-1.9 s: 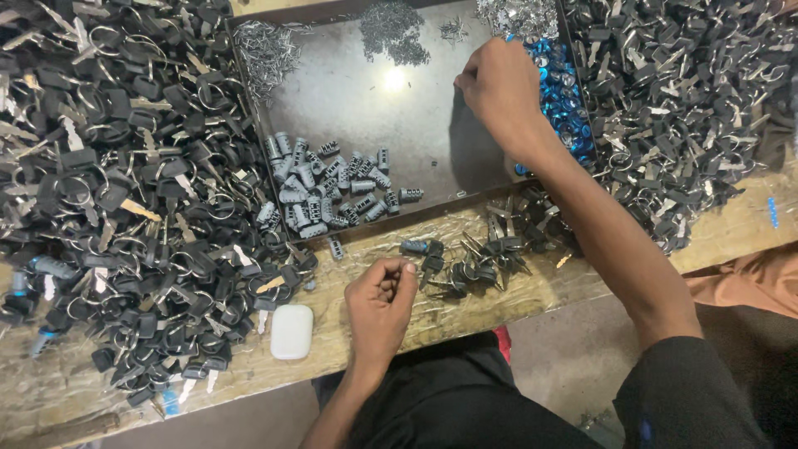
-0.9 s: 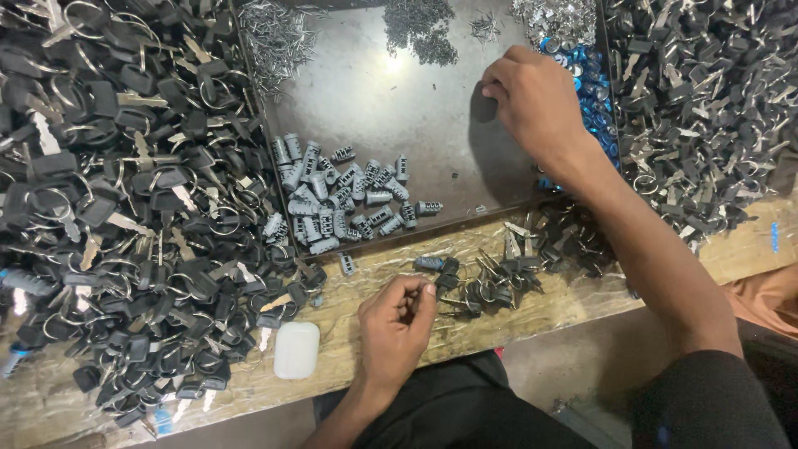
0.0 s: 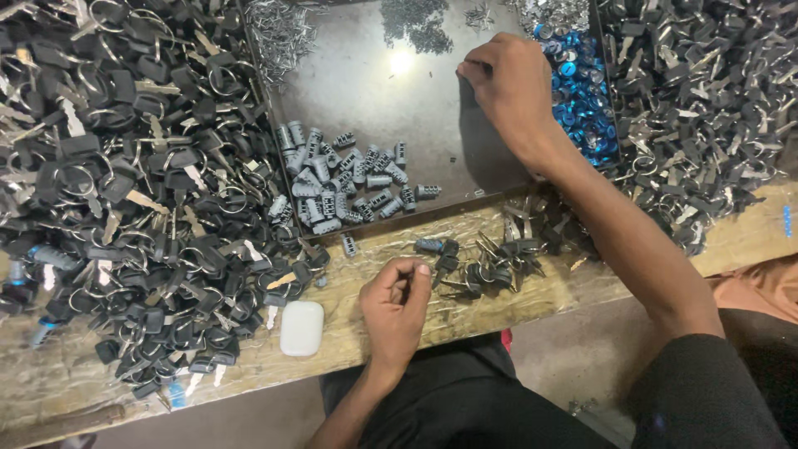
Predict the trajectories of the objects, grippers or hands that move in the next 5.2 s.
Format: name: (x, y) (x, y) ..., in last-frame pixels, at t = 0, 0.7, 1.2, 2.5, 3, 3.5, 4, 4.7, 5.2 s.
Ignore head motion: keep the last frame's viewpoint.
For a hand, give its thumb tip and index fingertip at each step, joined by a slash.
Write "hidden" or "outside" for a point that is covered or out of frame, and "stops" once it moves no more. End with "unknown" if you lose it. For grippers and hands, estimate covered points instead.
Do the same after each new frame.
grey lock cylinder: hidden hidden hidden (466, 303) (458, 307) (417, 299) (420, 290) (413, 282) (455, 316)
blue lock cap: hidden hidden hidden hidden hidden hidden (504, 164) (484, 166) (460, 314)
left hand: (424, 269)/(427, 271) (445, 300)/(454, 293) (442, 310)/(450, 304) (448, 301)/(453, 307) (451, 305)/(445, 306) (409, 300)/(410, 295) (420, 301)/(416, 292) (415, 291)/(413, 283) (454, 321)/(446, 315)
right hand: (456, 62)/(464, 58) (461, 306)/(472, 301) (466, 316)/(461, 303) (480, 315)/(479, 290) (472, 316)/(474, 299) (522, 230)/(521, 222) (519, 181)/(516, 167) (499, 180)/(499, 160) (466, 318)/(466, 303)

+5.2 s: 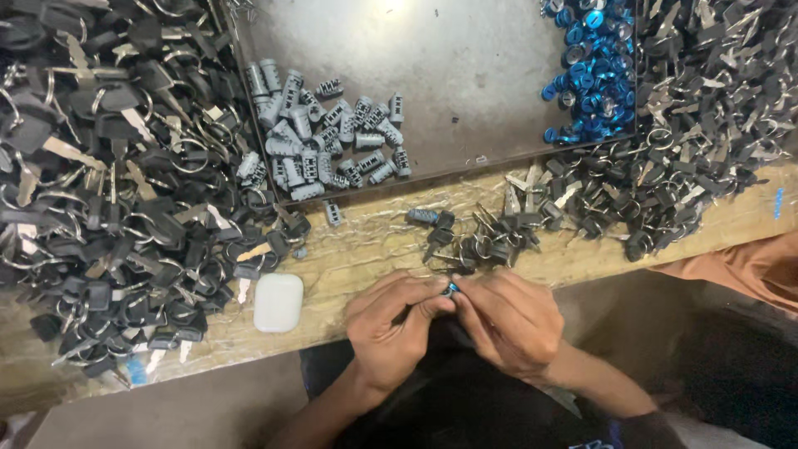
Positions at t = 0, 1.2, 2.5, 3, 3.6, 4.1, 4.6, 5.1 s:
grey lock cylinder: (448, 293) (390, 263) (404, 247) stops
blue lock cap: (450, 288) (392, 257) (415, 252) stops
black keys on a ring with a lock cylinder: (440, 228) (458, 257) (429, 255) stops
left hand: (443, 295)/(435, 289) (398, 261)/(400, 250) (395, 243)/(393, 236) (433, 271)/(441, 271) (383, 243)/(383, 241) (379, 249)/(381, 248) (384, 252)/(387, 252) (418, 284)/(417, 282)
right hand: (456, 293)/(458, 278) (468, 271)/(467, 251) outside (453, 279)/(445, 258) (453, 50)/(449, 35) (458, 29)/(458, 16) (443, 188)/(445, 181) (445, 292)/(452, 283)

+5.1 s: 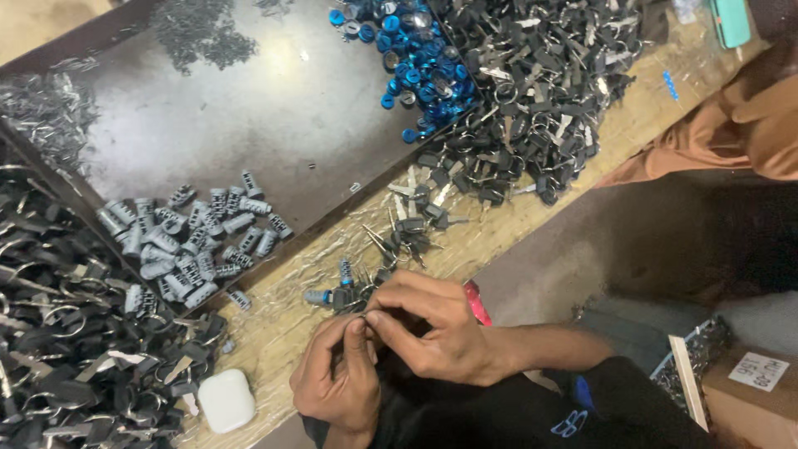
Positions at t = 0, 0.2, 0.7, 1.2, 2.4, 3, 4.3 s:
left hand: (356, 317)/(355, 315) (353, 326)/(351, 321) (333, 320)/(339, 318) (338, 295)/(341, 296) (329, 287)/(333, 290) (359, 312)/(368, 306) (350, 310)/(364, 304)
right hand: (375, 316)/(375, 305) (369, 324)/(371, 312) (351, 316)/(354, 295) (201, 109)/(170, 101) (195, 132)/(185, 122) (372, 308)/(377, 301) (354, 312)/(357, 307)

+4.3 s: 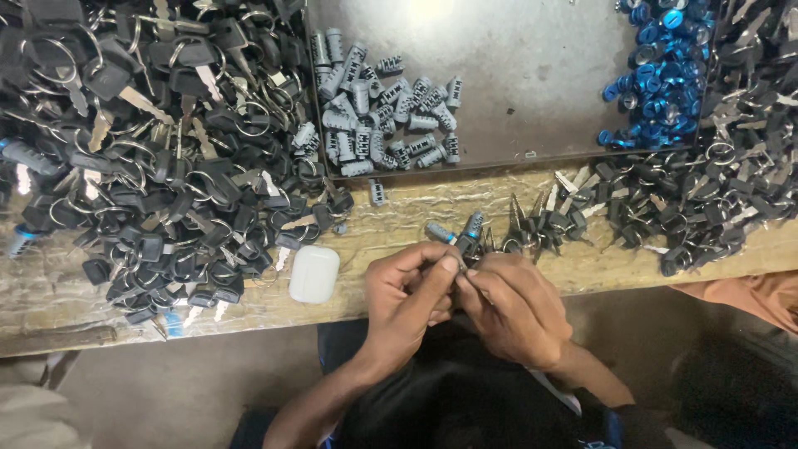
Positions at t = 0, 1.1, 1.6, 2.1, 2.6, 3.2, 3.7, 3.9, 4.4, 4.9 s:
grey lock cylinder: hidden hidden (423, 117) (484, 250) (485, 269) (474, 273) (459, 276) (445, 275) (422, 261) (419, 271)
blue lock cap: hidden hidden hidden hidden hidden hidden (611, 137) (611, 137) (612, 102) (548, 171)
left hand: (449, 264)/(461, 266) (450, 259)/(457, 259) (452, 248)/(455, 255) (447, 252)/(459, 266) (461, 262)/(470, 277) (463, 271)/(460, 278) (443, 267)/(446, 264) (445, 281)/(439, 263) (415, 260)/(415, 249) (417, 273)/(421, 261)
right hand: (462, 270)/(474, 268) (467, 237)/(459, 220) (422, 132)/(423, 86) (489, 255)/(494, 223) (492, 273)/(498, 246) (484, 280)/(489, 260) (458, 284)/(473, 270) (449, 285)/(466, 270) (618, 131)/(610, 106) (540, 201)/(544, 171)

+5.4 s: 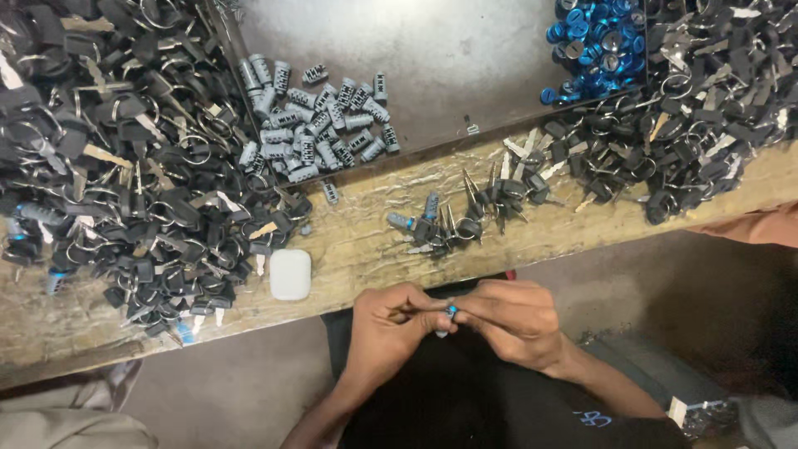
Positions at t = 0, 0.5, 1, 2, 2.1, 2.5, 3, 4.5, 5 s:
grey lock cylinder: (399, 221) (399, 221) (419, 238) (421, 227) stops
blue lock cap: (410, 224) (410, 224) (423, 232) (426, 220) (427, 219) stops
black keys on a ring with a lock cylinder: (425, 229) (425, 229) (436, 231) (441, 218) (442, 216) stops
grey lock cylinder: (445, 322) (424, 303) (381, 257) (389, 235) (401, 231) (389, 204) (379, 187) stops
blue lock cap: (451, 309) (426, 298) (384, 254) (396, 235) (407, 229) (400, 210) (392, 184) stops
black keys on a ring: (438, 246) (438, 246) (455, 251) (422, 233) (421, 232) (426, 193) (414, 183) stops
left hand: (448, 315)/(443, 311) (433, 293)/(442, 288) (392, 254)/(392, 243) (384, 242)/(394, 222) (393, 245)/(406, 220) (410, 232)/(407, 209) (427, 253)/(441, 246) (415, 234)/(420, 234) (428, 238)/(428, 236)
right hand: (459, 316)/(455, 299) (441, 309)/(439, 295) (470, 255)/(461, 241) (438, 245)/(432, 229) (440, 249)/(431, 231) (500, 39)/(501, 34) (456, 253)/(446, 237) (450, 230)/(442, 235) (449, 233)/(443, 235)

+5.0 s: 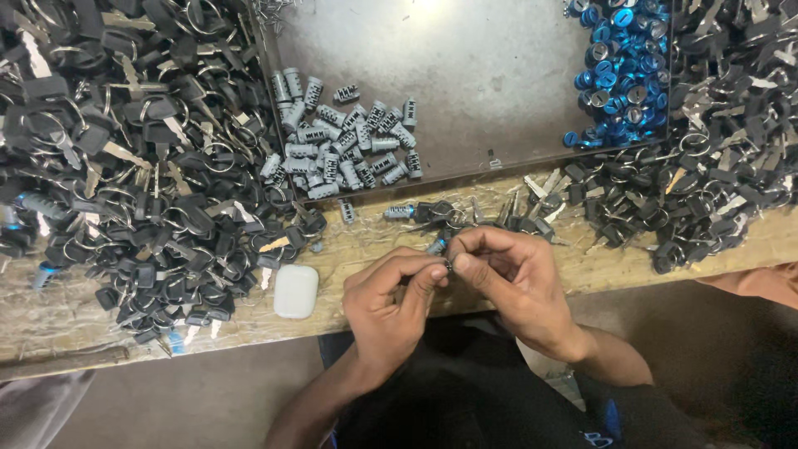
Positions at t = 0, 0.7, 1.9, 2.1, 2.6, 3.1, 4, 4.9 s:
left hand: (440, 266)/(441, 265) (428, 270)/(437, 272) (397, 268)/(399, 264) (395, 265)/(396, 263) (384, 239)/(387, 238) (382, 240)/(387, 241) (449, 282)/(460, 282) (427, 272)/(436, 270)
right hand: (461, 263)/(454, 263) (426, 303)/(413, 252) outside outside unknown

